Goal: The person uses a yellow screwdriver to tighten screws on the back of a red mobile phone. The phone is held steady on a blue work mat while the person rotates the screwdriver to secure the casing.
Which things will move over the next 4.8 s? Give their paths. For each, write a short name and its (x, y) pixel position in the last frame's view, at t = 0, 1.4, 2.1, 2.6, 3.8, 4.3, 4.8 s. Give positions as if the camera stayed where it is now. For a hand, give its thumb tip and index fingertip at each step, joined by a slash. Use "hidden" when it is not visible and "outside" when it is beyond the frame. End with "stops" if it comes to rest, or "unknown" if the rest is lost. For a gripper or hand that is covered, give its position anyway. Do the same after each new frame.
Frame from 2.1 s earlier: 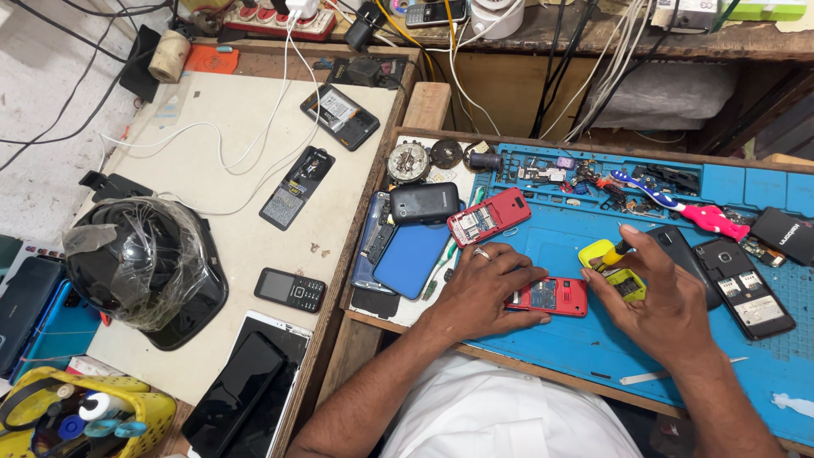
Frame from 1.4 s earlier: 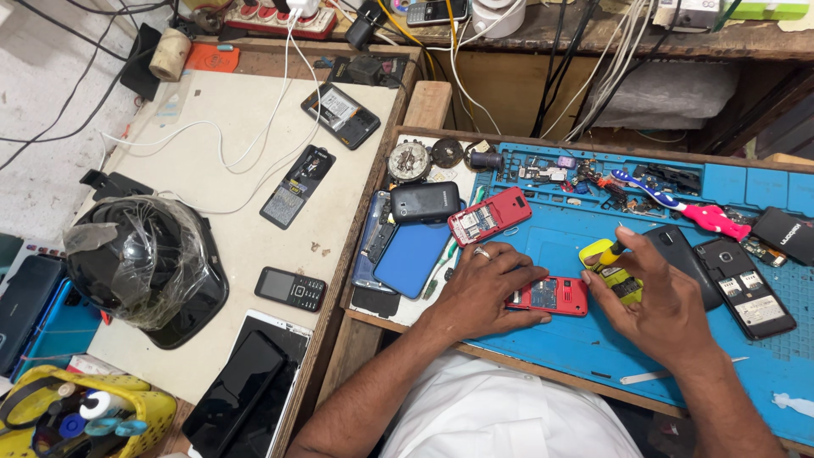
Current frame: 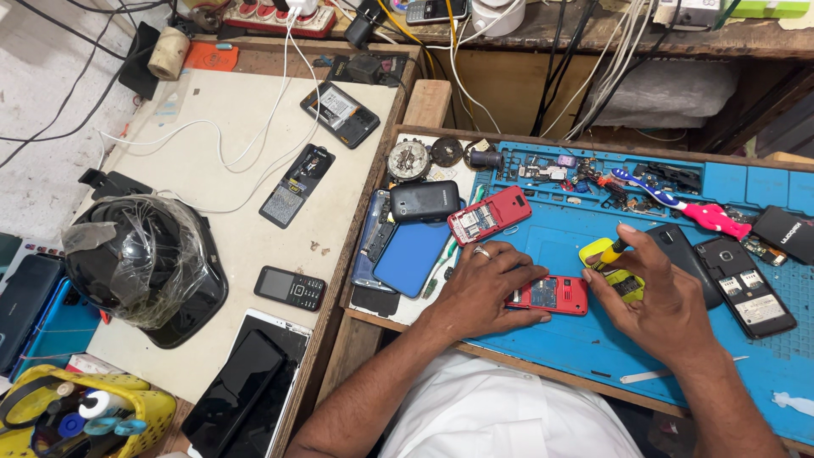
yellow and black screwdriver: (609, 254) (594, 265) (605, 263) stops
right hand: (591, 279)/(627, 228) (581, 285)/(596, 254) (583, 279)/(621, 244) (588, 280)/(624, 238) (586, 282)/(615, 237) (589, 278)/(616, 244) (592, 278)/(619, 244)

